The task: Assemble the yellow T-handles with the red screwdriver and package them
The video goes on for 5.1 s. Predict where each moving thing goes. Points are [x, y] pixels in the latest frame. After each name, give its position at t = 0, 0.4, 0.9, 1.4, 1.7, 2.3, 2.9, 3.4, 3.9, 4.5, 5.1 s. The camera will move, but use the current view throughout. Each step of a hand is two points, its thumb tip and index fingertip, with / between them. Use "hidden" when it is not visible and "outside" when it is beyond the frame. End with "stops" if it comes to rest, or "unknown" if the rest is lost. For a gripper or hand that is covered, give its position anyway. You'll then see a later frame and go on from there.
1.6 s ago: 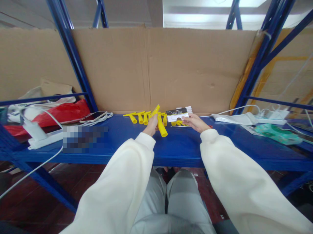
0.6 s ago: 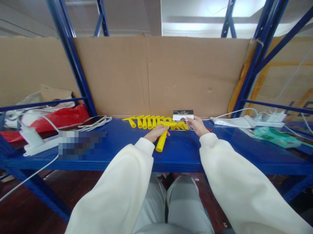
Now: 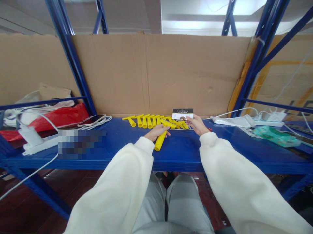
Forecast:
yellow T-handle scraper: [161, 136] [160, 132] [152, 122] [155, 121] [157, 121] [178, 134] [181, 136] [183, 136] [181, 133] [181, 135] [183, 136]
black and white packaging card: [183, 114] [180, 114] [174, 120] [172, 125] [171, 124] [170, 121] [171, 121] [171, 122] [167, 121] [166, 123] [166, 126]
left hand: [170, 127]/[169, 128] [162, 121]/[165, 122] [142, 118]/[142, 116] [152, 117]/[152, 115] [155, 118]/[156, 115] [161, 117]/[166, 116] [163, 119]/[165, 118] [163, 112]/[168, 119] [166, 121]/[164, 119] [165, 123]/[163, 120] [163, 125]/[162, 119]
right hand: [183, 117]/[186, 116] [181, 117]/[184, 116] [178, 121]/[179, 119] [175, 124]/[176, 123] [175, 124]/[176, 123] [175, 121]/[177, 123] [176, 123]/[176, 122] [176, 123]/[177, 122] [175, 124]/[176, 120] [173, 129]/[174, 126] [173, 131]/[169, 127]

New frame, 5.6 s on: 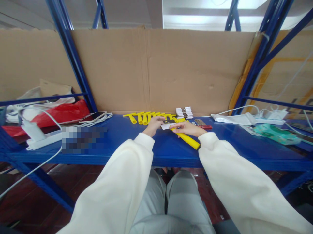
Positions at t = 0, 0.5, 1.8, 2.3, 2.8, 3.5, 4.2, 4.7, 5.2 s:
yellow T-handle scraper: [186, 138] [197, 133] [248, 127] hidden hidden [250, 129] stops
black and white packaging card: [168, 124] [176, 119] [237, 117] [238, 118] stops
left hand: [164, 124]/[166, 119] [165, 119]/[165, 116] [174, 128]/[178, 125] [175, 131]/[181, 130] [174, 128]/[179, 129] [173, 126]/[174, 122] [169, 126]/[173, 123] [168, 124]/[173, 124] [163, 116]/[165, 113]
right hand: [172, 132]/[169, 130] [183, 127]/[177, 125] [243, 123]/[238, 124] unknown

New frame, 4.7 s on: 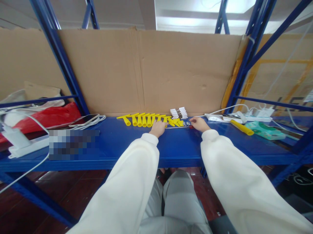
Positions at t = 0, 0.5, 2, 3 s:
yellow T-handle: [159, 118] [164, 115] [170, 110] [179, 125]
left hand: [163, 125]/[168, 124] [158, 117]/[160, 114] [159, 115]/[160, 109] [174, 130]/[181, 123]
right hand: [190, 122]/[187, 121] [191, 122]/[187, 121] [194, 120]/[193, 121] [188, 112]/[187, 114]

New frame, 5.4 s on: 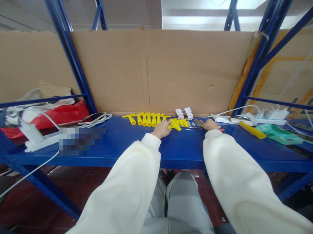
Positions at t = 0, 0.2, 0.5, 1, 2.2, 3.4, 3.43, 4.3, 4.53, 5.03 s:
metal scraper blade: hidden hidden hidden [199, 123] [175, 122] [179, 125] [179, 125] [185, 129] [184, 128] [180, 125]
left hand: [170, 129]/[172, 123] [170, 129]/[172, 122] [170, 129]/[172, 123] [170, 129]/[172, 122] [172, 129]/[174, 123] [173, 130]/[178, 126] [173, 130]/[178, 126] [177, 130]/[184, 127] [176, 129]/[182, 126] [173, 128]/[178, 124]

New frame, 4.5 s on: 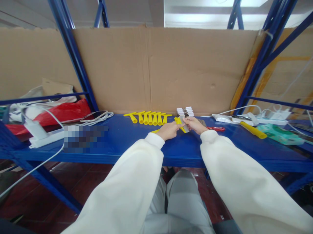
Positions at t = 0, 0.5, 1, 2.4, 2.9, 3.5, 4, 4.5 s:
yellow plastic clamp plate: hidden hidden hidden [193, 122] [184, 121] [181, 123] stops
left hand: [177, 128]/[183, 125] [174, 127]/[179, 123] [174, 128]/[179, 123] [174, 128]/[178, 120] [175, 129]/[176, 118] [175, 129]/[175, 121] [175, 128]/[175, 121] [176, 128]/[180, 125]
right hand: [179, 117]/[185, 122] [189, 122]/[189, 124] [187, 124]/[188, 122] [188, 119]/[188, 118] [182, 118]/[183, 119] [176, 120]/[181, 123] [177, 121]/[183, 122] [179, 121]/[182, 120]

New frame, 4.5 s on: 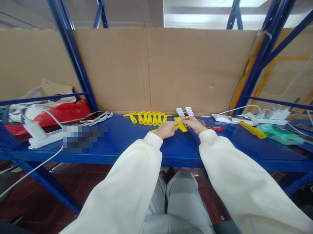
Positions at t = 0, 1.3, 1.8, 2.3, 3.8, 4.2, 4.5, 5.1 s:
right hand: [179, 122]/[182, 120] [193, 126]/[192, 127] unknown

